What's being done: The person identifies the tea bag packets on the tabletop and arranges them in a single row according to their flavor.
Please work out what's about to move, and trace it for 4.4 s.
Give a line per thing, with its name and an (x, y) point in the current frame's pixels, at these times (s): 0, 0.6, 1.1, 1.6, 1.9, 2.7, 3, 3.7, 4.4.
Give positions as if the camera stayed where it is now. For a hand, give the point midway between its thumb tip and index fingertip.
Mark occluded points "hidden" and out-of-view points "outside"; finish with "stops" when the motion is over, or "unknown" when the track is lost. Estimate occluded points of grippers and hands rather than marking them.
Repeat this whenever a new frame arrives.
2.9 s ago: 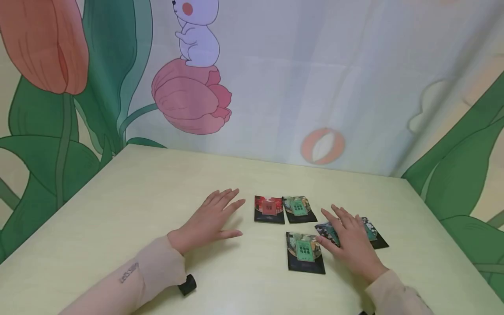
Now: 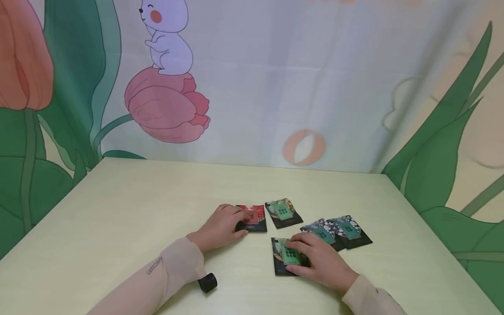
red and black tea packet: (250, 218) (249, 222) (243, 227) (235, 236) (230, 241) (221, 252) (217, 256) stops
left hand: (249, 221) (247, 224) (240, 230) (233, 237) (228, 243) (218, 254) (215, 258) stops

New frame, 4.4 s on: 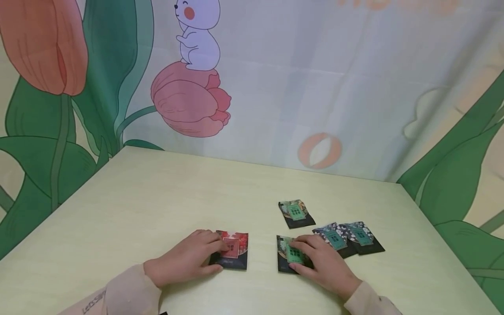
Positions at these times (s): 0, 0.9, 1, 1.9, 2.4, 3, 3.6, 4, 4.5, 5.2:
green and black tea packet: (296, 255) (282, 254) (281, 254) (268, 254) stops
right hand: (286, 245) (274, 245) (272, 244) (260, 245) (258, 246) (274, 224) (283, 212) (284, 209) (283, 210) (281, 213)

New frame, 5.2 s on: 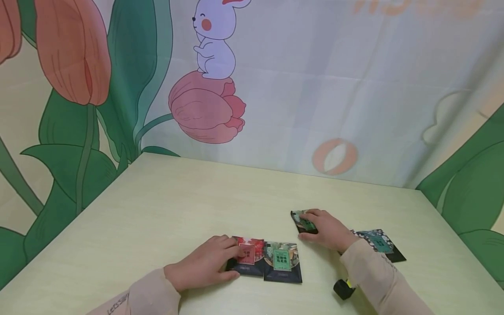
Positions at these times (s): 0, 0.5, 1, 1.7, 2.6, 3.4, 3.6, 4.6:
green and black tea packet: (308, 223) (308, 228) (312, 232) (319, 241) (328, 255) (327, 260) (325, 260) (317, 263)
right hand: (296, 219) (296, 224) (300, 227) (307, 236) (315, 247) (312, 252) (311, 252) (305, 254)

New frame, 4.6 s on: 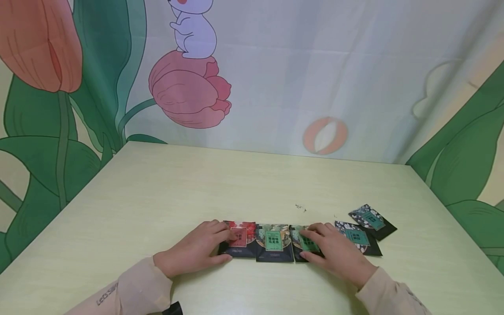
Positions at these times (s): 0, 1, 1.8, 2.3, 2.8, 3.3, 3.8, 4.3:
teal floral tea packet: (358, 239) (358, 239) (357, 239) (354, 239) (350, 240) (349, 240) (346, 241) (344, 240)
right hand: (296, 235) (332, 229) (348, 234) (338, 235) (335, 233) (333, 232) (331, 231) (330, 229)

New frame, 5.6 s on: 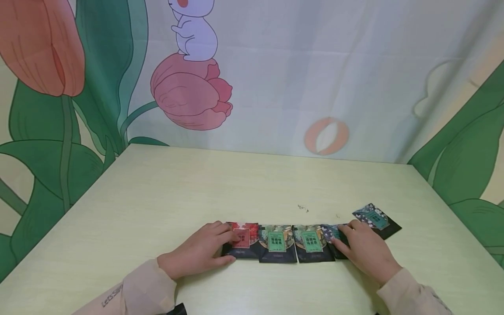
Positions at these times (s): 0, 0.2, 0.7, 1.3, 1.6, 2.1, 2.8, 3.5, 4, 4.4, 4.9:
right hand: (330, 230) (330, 230) (330, 229) (344, 218) (352, 211) (359, 212) (362, 215) (362, 217) (360, 217) (361, 219) (361, 224)

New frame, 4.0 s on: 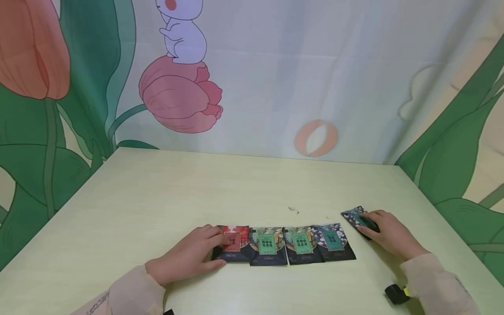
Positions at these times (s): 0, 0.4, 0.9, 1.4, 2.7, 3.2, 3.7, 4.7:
teal floral tea packet: (364, 223) (364, 226) (364, 230) (364, 235) (363, 240) (363, 242) (362, 246) (361, 247)
right hand: (350, 218) (350, 219) (351, 224) (350, 228) (349, 234) (349, 236) stops

